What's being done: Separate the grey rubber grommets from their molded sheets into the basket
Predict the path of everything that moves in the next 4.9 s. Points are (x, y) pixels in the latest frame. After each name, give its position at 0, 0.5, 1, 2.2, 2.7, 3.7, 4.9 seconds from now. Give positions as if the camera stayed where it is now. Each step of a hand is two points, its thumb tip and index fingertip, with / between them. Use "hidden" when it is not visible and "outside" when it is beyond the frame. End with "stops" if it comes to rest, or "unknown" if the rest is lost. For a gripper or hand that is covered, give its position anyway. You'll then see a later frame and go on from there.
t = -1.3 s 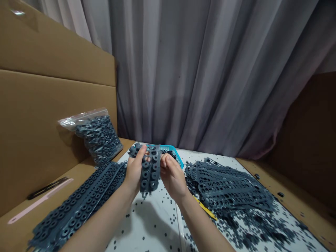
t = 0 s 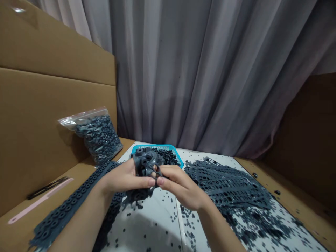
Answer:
grey rubber grommet sheet: (144, 173) (145, 166) (150, 206) (156, 216) (157, 221) (154, 215) (155, 219)
left hand: (154, 183)/(157, 173) (154, 160)/(155, 155) (157, 210)/(154, 192) (176, 225)/(176, 219) (174, 232)/(175, 228) (165, 207)/(165, 217) (166, 205)/(163, 205)
right hand: (157, 178)/(165, 190) (178, 155)/(180, 167) (152, 153)/(153, 150) (175, 231)/(177, 234) (174, 237)/(182, 244) (185, 209)/(183, 207) (189, 204)/(192, 221)

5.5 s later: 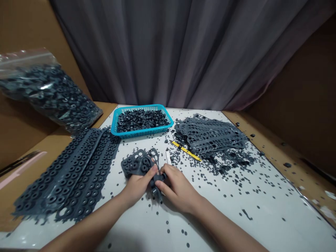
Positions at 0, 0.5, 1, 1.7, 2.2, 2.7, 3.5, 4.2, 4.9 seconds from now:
left hand: (155, 165)/(157, 164) (160, 174)/(158, 170) (151, 160)/(147, 157) (158, 175)/(160, 168) (157, 171)/(158, 168) unknown
right hand: (157, 181)/(162, 181) (163, 177)/(168, 185) (180, 156)/(181, 168) (163, 176)/(165, 181) (169, 166)/(173, 175) (171, 167)/(170, 174) (163, 176)/(167, 186) (171, 169)/(170, 173) (160, 180)/(157, 178)

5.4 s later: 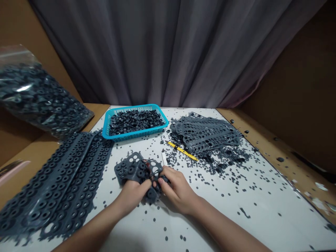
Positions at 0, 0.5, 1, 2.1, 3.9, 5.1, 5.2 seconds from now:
grey rubber grommet sheet: (141, 174) (140, 175) (141, 173) (142, 175) (271, 106) (281, 246) outside
right hand: (159, 179)/(161, 187) (158, 182)/(158, 183) (164, 170)/(166, 180) (166, 170)/(171, 178) (270, 90)/(268, 84) unknown

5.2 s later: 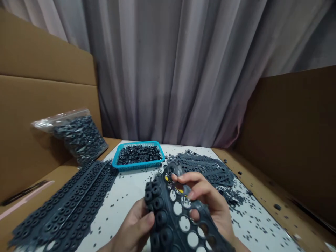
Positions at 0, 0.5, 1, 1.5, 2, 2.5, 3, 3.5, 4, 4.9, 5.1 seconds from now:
grey rubber grommet sheet: (176, 213) (141, 214) (132, 217) (132, 220) (130, 222) (126, 220) (132, 217) (136, 219) (134, 217) (128, 224) (128, 223)
left hand: (153, 214)/(166, 196) (145, 189)/(153, 179) (140, 183)/(145, 193) (140, 188)/(138, 201) (140, 188)/(139, 200) (140, 185)/(142, 195) (138, 179)/(141, 185) (142, 188)/(139, 194) (139, 188)/(143, 198) (144, 197)/(144, 203) (141, 189)/(138, 204)
right hand: (196, 216)/(191, 202) (151, 179)/(153, 176) (140, 191)/(140, 178) (148, 177)/(147, 182) (139, 194)/(145, 191) (140, 185)/(146, 194) (142, 181)/(147, 187) (144, 188)/(148, 193) (142, 186)/(148, 193) (142, 191)/(146, 193) (140, 188)/(144, 196)

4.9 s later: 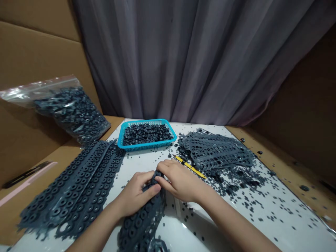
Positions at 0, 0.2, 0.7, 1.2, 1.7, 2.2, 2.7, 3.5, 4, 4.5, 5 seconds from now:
grey rubber grommet sheet: (145, 216) (145, 217) (148, 203) (147, 211) (148, 214) (150, 205) (146, 213) (145, 209) (148, 195) (144, 202) (141, 204)
left hand: (161, 184)/(161, 190) (157, 176)/(154, 191) (148, 161)/(151, 172) (160, 179)/(163, 178) (159, 177)/(160, 188) (148, 160)/(153, 161) (157, 174)/(154, 159) (150, 163)/(148, 161) (142, 164)/(143, 157) (149, 168)/(145, 155) (144, 167)/(140, 158)
right hand: (157, 177)/(162, 179) (155, 176)/(161, 184) (174, 153)/(175, 162) (157, 173)/(161, 172) (155, 177)/(161, 184) (164, 163)/(166, 168) (155, 178)/(162, 182) (166, 138)/(166, 143) (149, 122)/(150, 119) (143, 169)/(152, 166) (148, 161)/(156, 166)

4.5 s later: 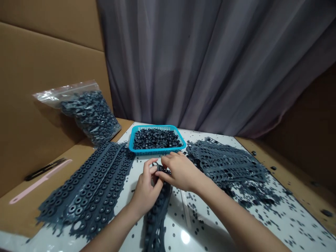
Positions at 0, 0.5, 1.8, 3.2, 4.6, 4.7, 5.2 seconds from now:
grey rubber grommet sheet: (158, 209) (158, 211) (157, 213) (149, 212) (155, 206) (155, 205) (152, 204)
left hand: (162, 174)/(158, 161) (161, 173)/(155, 164) (160, 171)/(153, 161) (159, 171)/(158, 162) (158, 169)/(155, 162) (157, 168)/(152, 161) (156, 167)/(153, 159)
right hand: (156, 175)/(165, 173) (165, 168)/(170, 173) (160, 169)/(166, 174) (159, 172)/(168, 176) (156, 169)/(166, 175) (159, 167)/(164, 172) (172, 148)/(175, 159)

